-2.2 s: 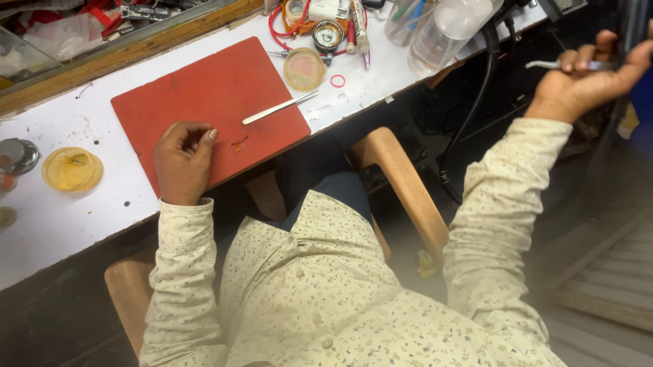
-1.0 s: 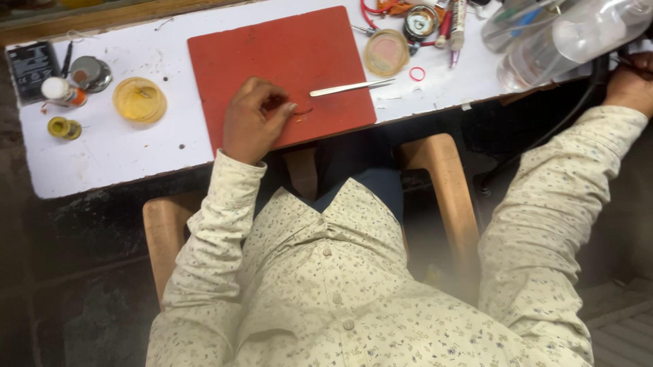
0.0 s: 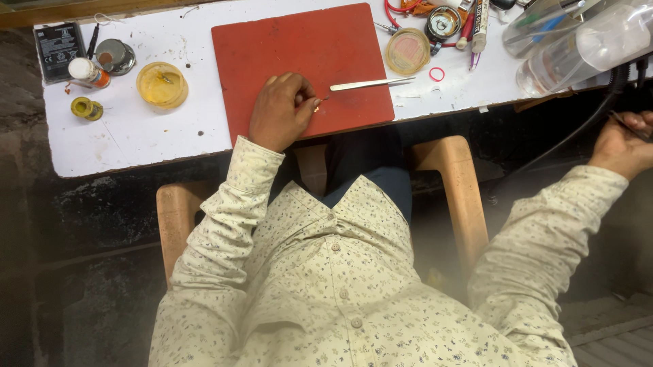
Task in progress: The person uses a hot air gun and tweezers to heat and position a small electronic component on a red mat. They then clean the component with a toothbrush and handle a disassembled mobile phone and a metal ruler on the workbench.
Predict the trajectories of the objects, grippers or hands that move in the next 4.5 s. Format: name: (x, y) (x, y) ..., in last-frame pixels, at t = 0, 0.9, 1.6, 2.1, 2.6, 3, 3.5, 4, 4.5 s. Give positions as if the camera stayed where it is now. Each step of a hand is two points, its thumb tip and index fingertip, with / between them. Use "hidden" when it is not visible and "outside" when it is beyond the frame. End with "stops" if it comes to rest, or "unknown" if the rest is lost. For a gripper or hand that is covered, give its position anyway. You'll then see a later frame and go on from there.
small orange flex cable component: (321, 102) (324, 100) (321, 101) (323, 94) (324, 100) (327, 99) (326, 101) (332, 112) (338, 110)
dark curved tweezers: (629, 126) hidden (353, 88) (379, 72) (350, 79) (358, 78) (355, 90) (425, 121) (406, 141)
straight silver tweezers: (371, 84) (367, 88) (379, 55) stops
left hand: (316, 101)/(306, 100) (323, 105)/(313, 104) (325, 104)/(315, 106) (320, 98)/(317, 100) (323, 102)/(313, 101) (314, 97)/(310, 95) (322, 116)/(329, 104) (327, 131)/(335, 117) (329, 131)/(337, 115)
right hand: outside (370, 98)/(372, 87) (329, 98)/(330, 96) (361, 73)/(355, 81) (330, 86)/(328, 95) (338, 81)/(337, 88) (343, 96)/(349, 95) (426, 107)/(422, 94) (378, 132)/(388, 126)

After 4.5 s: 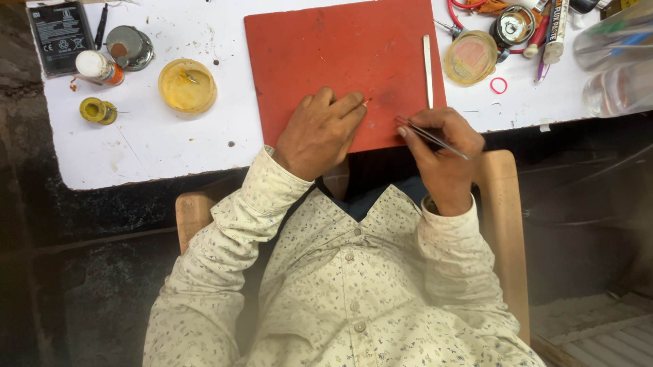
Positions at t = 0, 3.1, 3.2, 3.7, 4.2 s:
dark curved tweezers: (436, 140) (457, 40) stops
purple and white toothbrush: hidden hidden (619, 35) (556, 69) (356, 245)
left hand: (350, 122)/(360, 105) (346, 102)/(352, 98) stops

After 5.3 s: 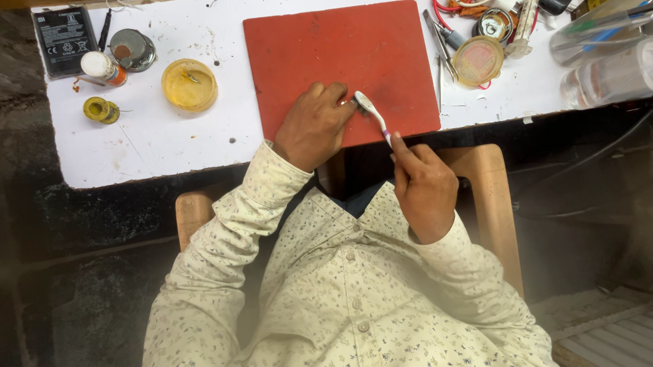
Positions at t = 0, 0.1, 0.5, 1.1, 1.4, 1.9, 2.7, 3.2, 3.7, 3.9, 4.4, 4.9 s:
small orange flex cable component: (351, 101) (351, 101) (354, 99) (353, 100) (354, 100) (360, 99) (344, 106) (346, 100) (341, 85) (343, 85) stops
purple and white toothbrush: (386, 133) (390, 129) (407, 119) (415, 109) (416, 108) (449, 62) (433, 58) stops
left hand: (341, 112)/(352, 105) (340, 112)/(350, 105) (340, 112)/(348, 108) (341, 113)/(347, 109) (340, 115)/(349, 109) (343, 111)/(350, 100) (329, 100)/(336, 96) (330, 95)/(338, 91) (327, 75)/(326, 96) (332, 79)/(322, 103) (332, 82)/(329, 97) (339, 87)/(334, 98)
right hand: (395, 155)/(393, 134) (400, 150)/(397, 129) (418, 146)/(412, 117) (426, 143)/(414, 117) (430, 139)/(417, 114) (456, 90)/(452, 73) (362, 104)/(370, 91) (364, 100)/(371, 93) (354, 85)/(364, 84) (356, 86)/(365, 87) (355, 87)/(364, 81) (359, 84)/(360, 77)

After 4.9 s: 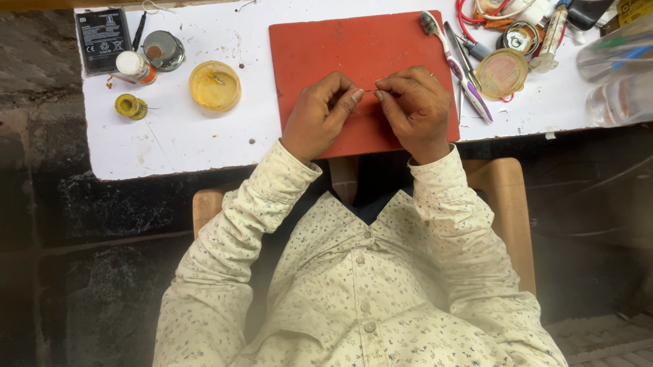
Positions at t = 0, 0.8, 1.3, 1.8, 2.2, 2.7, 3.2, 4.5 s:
small orange flex cable component: (369, 91) (370, 91) (366, 89) (363, 83) (365, 98) (362, 96) (358, 100) (323, 80)
left hand: (360, 92)/(354, 102) (358, 99)/(359, 97) (354, 92)/(353, 99) (354, 87)/(351, 99) (360, 97)/(357, 77) (351, 91)/(345, 65) (354, 96)/(346, 64) (307, 66)/(312, 66)
right hand: (380, 90)/(382, 83) (384, 95)/(387, 97) (382, 91)/(380, 86) (383, 89)/(384, 84) (373, 96)/(374, 93) (379, 91)/(372, 83) (371, 99)/(363, 98) (337, 79)/(336, 82)

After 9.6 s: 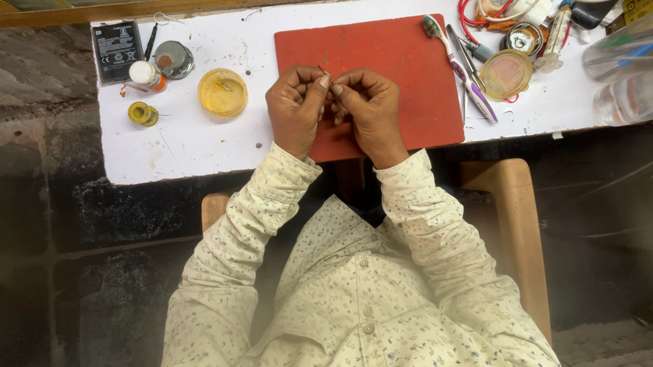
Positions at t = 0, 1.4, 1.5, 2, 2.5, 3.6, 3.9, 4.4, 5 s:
small orange flex cable component: (326, 72) (329, 79) (330, 80) (329, 77) (337, 79) stops
left hand: (324, 78)/(324, 79) (318, 76)/(321, 77) (318, 77)/(321, 78) (318, 78)/(320, 79) (325, 80)/(329, 83) (328, 83)/(332, 87) stops
right hand: (338, 86)/(335, 86) (346, 83)/(342, 87) (348, 83)/(344, 86) (349, 81)/(342, 81) (347, 79)/(344, 85) stops

